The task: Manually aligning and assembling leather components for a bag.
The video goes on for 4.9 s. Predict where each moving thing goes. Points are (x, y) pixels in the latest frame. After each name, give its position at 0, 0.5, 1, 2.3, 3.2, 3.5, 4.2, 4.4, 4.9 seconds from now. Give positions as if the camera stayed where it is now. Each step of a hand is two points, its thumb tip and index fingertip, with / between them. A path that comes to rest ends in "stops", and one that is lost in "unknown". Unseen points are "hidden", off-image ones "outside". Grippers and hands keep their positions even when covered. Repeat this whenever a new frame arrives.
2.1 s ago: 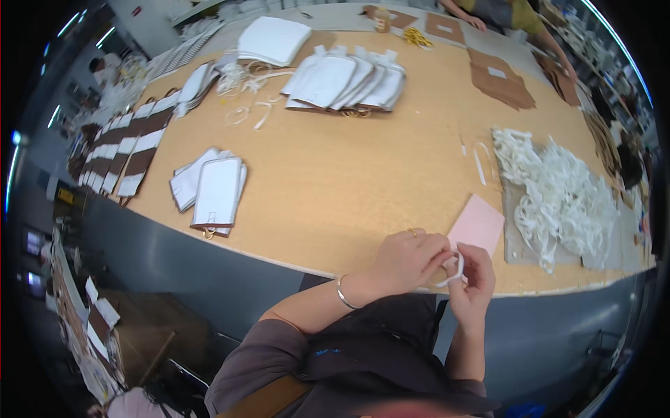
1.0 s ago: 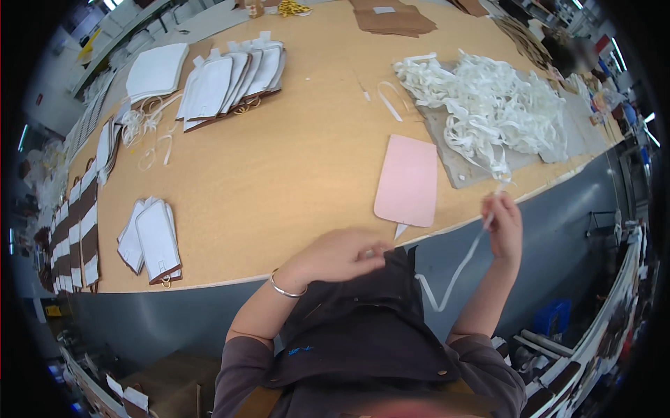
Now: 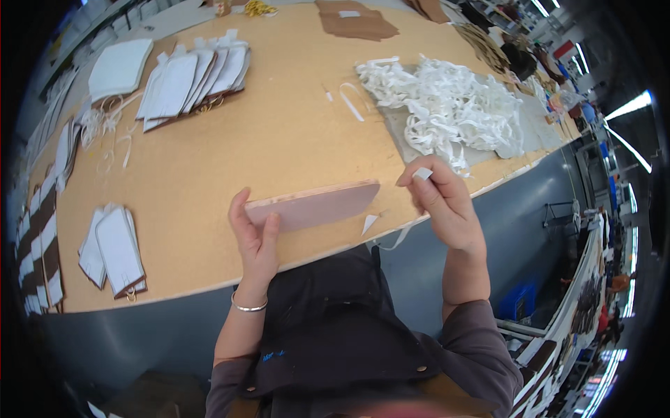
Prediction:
pink padded panel: (312, 206) (287, 231) (285, 238) (324, 222) (327, 221) (331, 221) (343, 210) (287, 235) (313, 208)
white tape strip: (417, 214) (295, 222) (292, 223) (334, 214) (331, 214) (332, 214) (353, 198) (369, 221) (330, 180)
left hand: (273, 216)/(250, 192) (291, 229)/(279, 209) (295, 231)/(276, 214) (284, 240)/(277, 235) (274, 236)/(269, 235) (271, 237)/(266, 235) (324, 224)/(325, 197) (357, 219)/(375, 192) (297, 207)/(281, 183)
right hand: (408, 187)/(400, 178) (298, 217)/(308, 218) (298, 214)/(310, 217) (394, 188)/(402, 191) (389, 194)/(397, 197) (387, 195)/(394, 199) (381, 190)/(387, 195) (384, 194)/(389, 199) (386, 178)/(388, 192)

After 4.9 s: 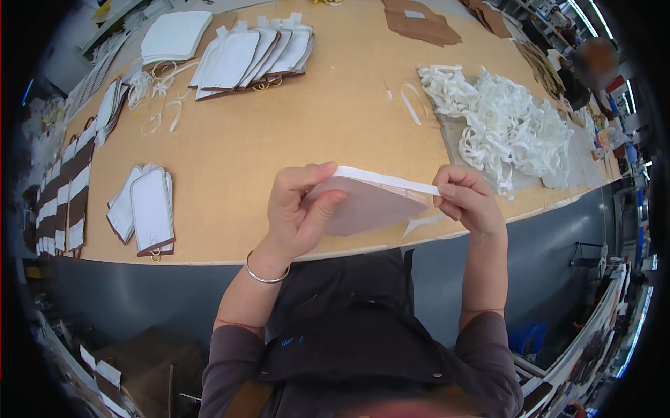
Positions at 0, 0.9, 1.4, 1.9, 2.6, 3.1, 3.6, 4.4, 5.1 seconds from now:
pink padded panel: (366, 205) (314, 220) (306, 227) (247, 228) (249, 227) (260, 226) (359, 171) (429, 181) (323, 213)
white tape strip: (385, 180) (316, 202) (332, 209) (254, 218) (253, 217) (263, 210) (332, 193) (419, 173) hidden
white bag panel with brown edge, tab and gold ring: (153, 210) (153, 210) (153, 210) (153, 210) (153, 210) (153, 210) (149, 210) (321, 200) (313, 159)
left hand: (348, 200)/(338, 174) (283, 217)/(256, 197) (295, 222)/(310, 207) (212, 229)/(192, 214) (207, 231)/(186, 215) (229, 231)/(211, 204) (170, 236)/(168, 231) (346, 258)/(351, 249) (297, 233)/(280, 205)
right hand: (439, 187)/(439, 202) (372, 205)/(377, 219) (358, 218)/(357, 230) (316, 221)/(325, 230) (325, 220)/(334, 228) (291, 239)/(294, 222) (363, 206)/(365, 180) (427, 211)/(417, 187) (355, 230)/(354, 205)

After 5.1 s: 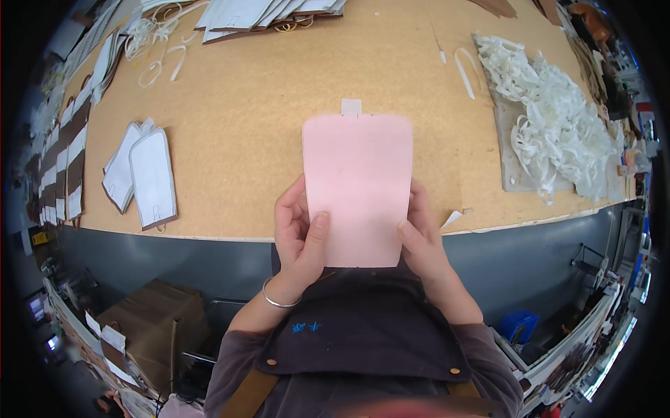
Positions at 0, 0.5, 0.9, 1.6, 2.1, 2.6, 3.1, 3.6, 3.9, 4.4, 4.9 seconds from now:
pink padded panel: (358, 190) (352, 199) (356, 184) (355, 183) (356, 183) (357, 178) (362, 178) (362, 170) (358, 203) (357, 225) (375, 192)
white bag panel with brown edge, tab and gold ring: (352, 109) (352, 109) (352, 109) (352, 109) (352, 109) (352, 109) (352, 109) (351, 113) (353, 149) (356, 186) (361, 144)
left hand: (324, 212)/(305, 175) (324, 221)/(309, 187) (333, 203)/(316, 173) (333, 202)/(315, 173) (334, 196)/(316, 171) (337, 191)/(317, 168) (370, 207)/(356, 174) (376, 218)/(368, 179) (341, 186)/(318, 138) (341, 191)/(344, 174) (348, 218)/(348, 189)
right hand: (394, 216)/(394, 183) (392, 209)/(395, 189) (394, 189)/(397, 175) (390, 190)/(396, 177) (392, 185)/(398, 175) (392, 175)/(400, 165) (375, 108)/(384, 98) (358, 113)/(367, 105) (373, 166)/(366, 119) (376, 189)/(378, 175) (412, 181)/(423, 128)

